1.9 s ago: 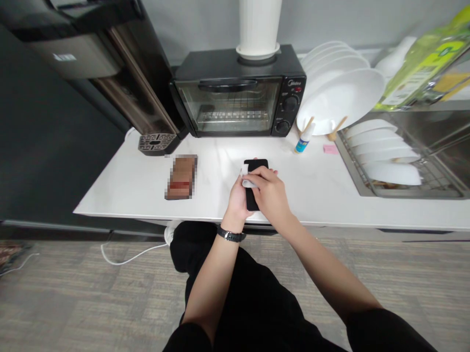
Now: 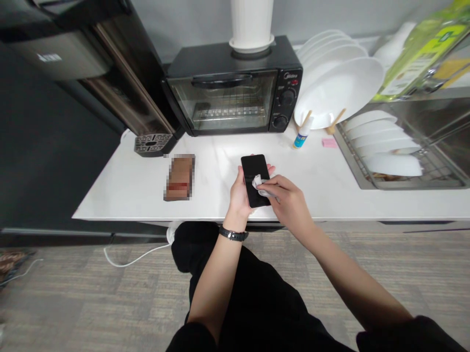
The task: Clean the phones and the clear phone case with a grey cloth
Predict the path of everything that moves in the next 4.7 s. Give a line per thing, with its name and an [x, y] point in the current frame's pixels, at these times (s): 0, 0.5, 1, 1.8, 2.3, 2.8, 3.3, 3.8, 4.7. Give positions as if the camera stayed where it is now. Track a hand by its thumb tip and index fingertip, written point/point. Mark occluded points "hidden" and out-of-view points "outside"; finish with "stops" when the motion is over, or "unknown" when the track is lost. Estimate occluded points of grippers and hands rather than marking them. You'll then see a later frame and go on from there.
grey cleaning cloth: [260, 186] [254, 159] [248, 181] [260, 160] [246, 174] [261, 196] [260, 158] [249, 183] [262, 159]
left hand: [242, 166]/[265, 161] [246, 167]/[260, 167] [247, 168]/[267, 162] [246, 167]/[263, 165] [249, 171]/[261, 164] [242, 166]/[256, 156] [249, 167]/[266, 163] [250, 168]/[264, 160] [248, 167]/[267, 165]
right hand: [268, 192]/[253, 190] [258, 163]/[246, 163] [259, 187]/[242, 186] [269, 166]/[252, 163] [255, 177]/[239, 178] [273, 201]/[253, 200] [267, 164]/[252, 161] [259, 186]/[241, 186] [270, 165]/[255, 162]

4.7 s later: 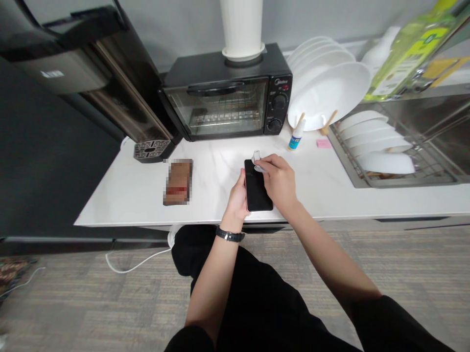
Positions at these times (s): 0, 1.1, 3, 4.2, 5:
black smartphone: [258, 186] [257, 183] [258, 184] [272, 186] [271, 200]
grey cleaning cloth: [258, 161] [259, 195] [251, 185] [303, 177] [303, 177]
left hand: [244, 170]/[262, 167] [243, 168]/[261, 163] [247, 167]/[263, 163] [249, 206]/[252, 193] [262, 218]/[264, 193]
right hand: [265, 167]/[250, 164] [270, 200]/[252, 197] [259, 191]/[242, 189] [276, 202]/[271, 187] [264, 214]/[280, 201]

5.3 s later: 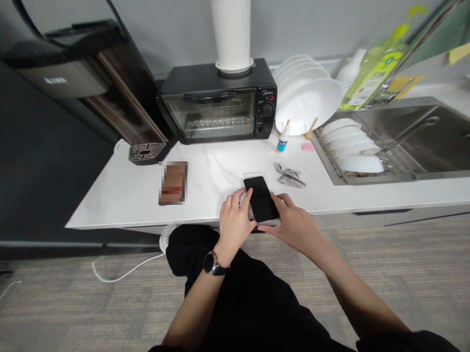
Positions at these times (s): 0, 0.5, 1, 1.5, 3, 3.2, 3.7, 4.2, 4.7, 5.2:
black smartphone: [261, 198] [259, 197] [258, 196] [256, 193] [253, 188] [252, 187] [252, 184] [248, 185] stops
grey cleaning cloth: [289, 176] [289, 176] [289, 176] [289, 176] [289, 176] [289, 176] [289, 176] [282, 174] [250, 167] [242, 186]
left hand: [248, 216]/[254, 188] [258, 216]/[253, 187] [256, 222]/[258, 186] [254, 216]/[258, 181] [252, 208]/[250, 182] [251, 206]/[248, 182] [250, 203]/[245, 173] [255, 206]/[233, 176] [253, 204]/[224, 174] [253, 204]/[225, 173]
right hand: [260, 225]/[264, 196] [261, 223]/[256, 185] [259, 220]/[257, 187] [257, 212]/[256, 182] [256, 207]/[257, 178] [256, 206]/[260, 175] [252, 203]/[253, 179] [286, 176]/[279, 174] [244, 168]/[245, 170] [238, 187]/[238, 188]

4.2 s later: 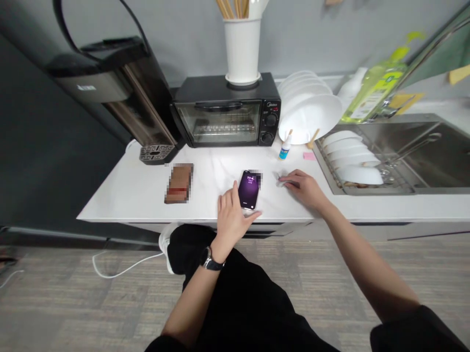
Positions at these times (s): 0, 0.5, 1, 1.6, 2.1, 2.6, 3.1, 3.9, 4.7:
grey cleaning cloth: [283, 181] [252, 172] [244, 189] [267, 179] [267, 166] [240, 185] [252, 176] [242, 199] [251, 177]
right hand: [287, 182]/[280, 180] [247, 172]/[247, 174] [240, 191]/[240, 191] [258, 189]/[253, 171] [265, 172]/[261, 164] [245, 191]/[237, 183] [248, 193]/[244, 177] [241, 228]/[234, 195] [246, 206]/[245, 180]

